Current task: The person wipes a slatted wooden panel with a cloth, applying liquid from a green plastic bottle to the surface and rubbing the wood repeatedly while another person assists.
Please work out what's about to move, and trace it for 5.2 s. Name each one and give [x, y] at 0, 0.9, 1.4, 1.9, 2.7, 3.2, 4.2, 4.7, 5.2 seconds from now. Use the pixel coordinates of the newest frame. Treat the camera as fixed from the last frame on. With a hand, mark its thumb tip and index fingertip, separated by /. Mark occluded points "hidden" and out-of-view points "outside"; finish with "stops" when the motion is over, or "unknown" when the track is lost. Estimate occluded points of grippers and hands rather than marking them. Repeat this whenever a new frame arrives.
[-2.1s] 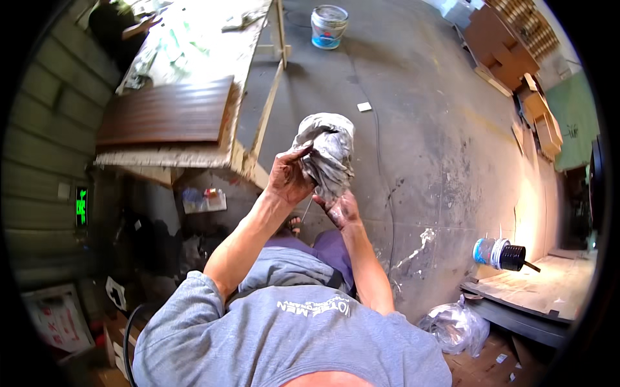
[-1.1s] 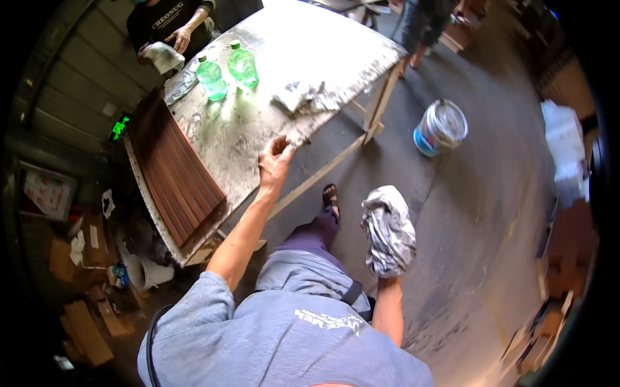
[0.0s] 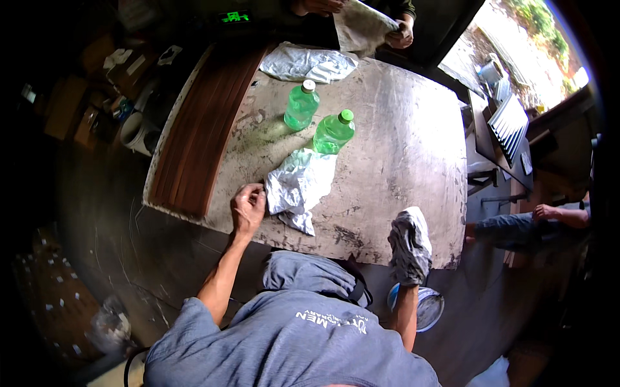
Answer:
stained grey-white cloth: [411, 245] [414, 221] [414, 220] [413, 219] [414, 220] [408, 220] [416, 241] [414, 302] [407, 305]
left hand: [263, 191]/[261, 186] [339, 201]/[338, 185] [341, 201]/[337, 182] [343, 198]/[338, 180] [339, 199]/[337, 182] [329, 199]/[331, 180] [328, 193]/[329, 177] [327, 182]/[328, 169] [332, 195]/[334, 180]
right hand: [406, 227]/[410, 216] [402, 216]/[399, 201] [401, 213]/[397, 204] [398, 213]/[397, 200] [404, 211]/[405, 196] [399, 211]/[397, 197] [406, 230]/[407, 222] [417, 282]/[422, 276] [401, 294]/[410, 281]

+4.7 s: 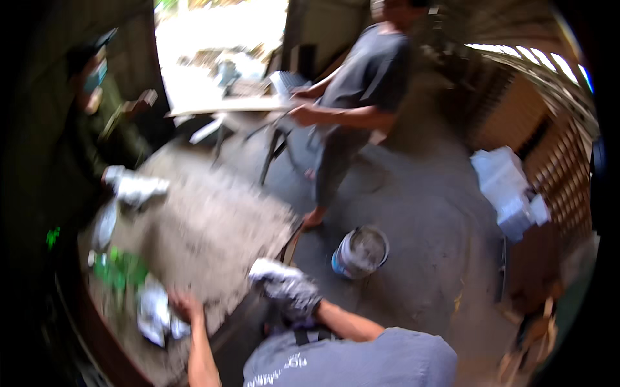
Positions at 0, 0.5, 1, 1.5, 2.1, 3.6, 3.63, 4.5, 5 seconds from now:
stained grey-white cloth: [284, 287] [287, 293] [296, 288] [335, 218] [259, 259] [240, 234] [253, 239] [235, 198] [203, 202]
left hand: [184, 289]/[175, 282] [189, 294]/[177, 287] [189, 294]/[177, 287] [264, 291]/[258, 288] [273, 282]/[275, 280] [266, 277]/[272, 283] [265, 278]/[271, 284] [268, 283]/[270, 290] [268, 283]/[269, 290]
right hand: [264, 278]/[259, 272] [272, 294]/[263, 282] [279, 279]/[270, 272] [327, 226]/[319, 213] [271, 276]/[258, 251] [256, 238]/[242, 232] [267, 242]/[251, 237] [248, 210]/[232, 197] [209, 209]/[199, 196]

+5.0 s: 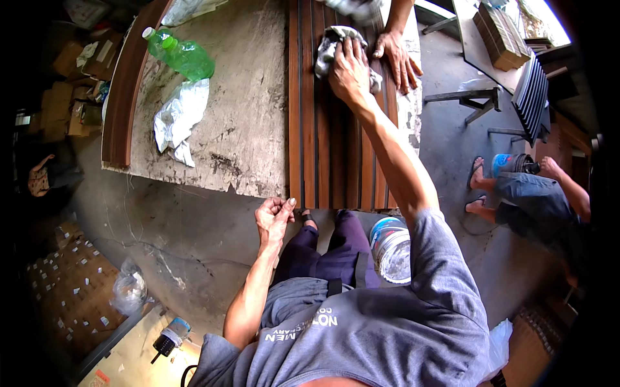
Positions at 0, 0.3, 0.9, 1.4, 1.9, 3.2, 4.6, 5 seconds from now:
stained grey-white cloth: [339, 50] [310, 114] [311, 37] [287, 42] [282, 136] [311, 176] [350, 147] [339, 93]
left hand: [292, 196]/[287, 200] [293, 196]/[287, 201] [290, 198]/[287, 202] [287, 194]/[284, 198] [277, 186]/[278, 192] [282, 182]/[281, 193] [276, 179]/[278, 188] [271, 182]/[274, 192]
right hand: [338, 63]/[341, 40] [325, 131]/[312, 113] [316, 47]/[310, 36] [291, 55]/[287, 40] [285, 165]/[279, 142] [324, 190]/[313, 172] [363, 167]/[352, 149] [349, 119]/[342, 99]

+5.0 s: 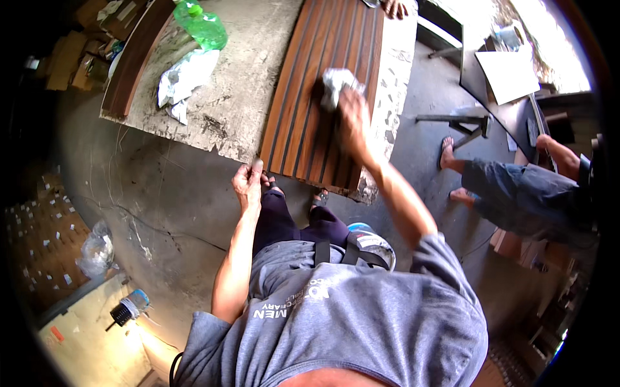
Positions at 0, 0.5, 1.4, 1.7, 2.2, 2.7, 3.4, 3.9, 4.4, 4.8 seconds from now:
stained grey-white cloth: [339, 88] [322, 133] [271, 147] [287, 129] [290, 115] [284, 121] [279, 145] [283, 140] [278, 156] [295, 110]
left hand: [259, 157]/[259, 167] [259, 142]/[258, 130] [284, 156]/[283, 147] [297, 116]/[291, 108] [299, 93]/[295, 88] [293, 103]/[289, 102] [286, 137]/[284, 134] [287, 132]/[288, 125] [280, 162]/[282, 155] [304, 103]/[299, 100]
right hand: [343, 113]/[340, 92] [338, 128]/[322, 122] [343, 129]/[344, 110] [343, 136]/[340, 122] [348, 154]/[371, 133] [346, 155]/[367, 134] [346, 156]/[367, 134] stops

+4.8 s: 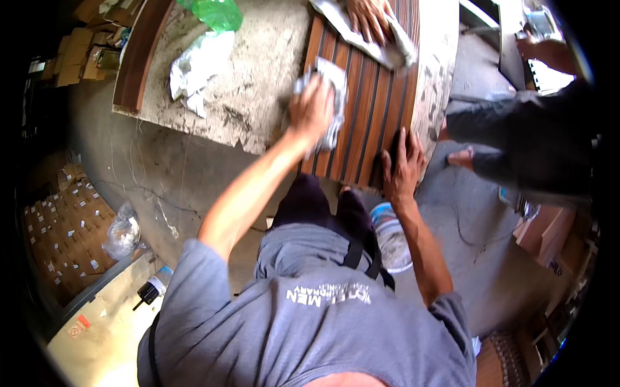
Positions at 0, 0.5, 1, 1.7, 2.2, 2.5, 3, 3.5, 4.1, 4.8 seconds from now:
stained grey-white cloth: [324, 99] [327, 48] [324, 91] [320, 103] [327, 92] [329, 192] [309, 200] [321, 118] [320, 111] [363, 149]
left hand: [334, 90]/[328, 87] [340, 24]/[334, 21] [328, 68]/[329, 67] [352, 82]/[349, 60] [343, 71]/[331, 51] [323, 194]/[330, 184] [298, 207]/[303, 195] [305, 131]/[304, 110] [305, 137]/[302, 112] [296, 136]/[297, 114]
right hand: [385, 152]/[404, 129] [384, 153]/[403, 129] [383, 155]/[403, 130] [388, 150]/[402, 128] [391, 148]/[402, 125] [390, 144]/[402, 123] [315, 218]/[310, 188] [323, 132]/[333, 109] [320, 113]/[323, 92] [382, 156]/[389, 133]

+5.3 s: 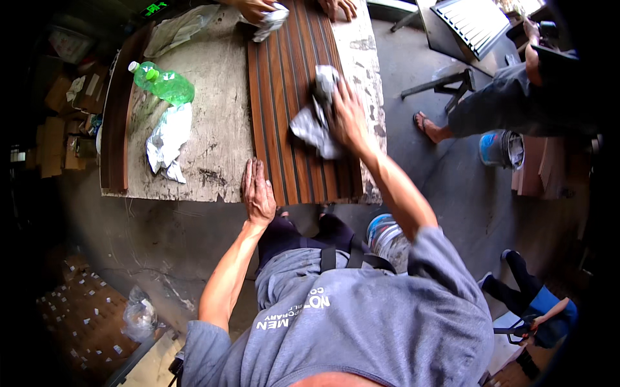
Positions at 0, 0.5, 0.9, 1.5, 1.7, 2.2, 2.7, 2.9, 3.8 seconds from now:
stained grey-white cloth: [321, 114] [327, 91] [355, 177] [235, 177] [220, 183] [154, 187] [148, 206] [146, 201] [216, 221]
left hand: [265, 179]/[260, 159] [268, 181]/[261, 161] [269, 177]/[263, 158] [218, 191]/[216, 175] [171, 180]/[173, 170] [130, 173]/[136, 163] [117, 182]/[120, 170] [111, 182]/[112, 170] [210, 209]/[217, 204]
right hand: [331, 104]/[337, 81] [335, 86]/[335, 66] [363, 185]/[359, 175] [262, 176]/[267, 152] [269, 167]/[267, 152] [176, 206]/[189, 150] [161, 211]/[172, 187] [175, 196]/[178, 183] [233, 218]/[263, 193]

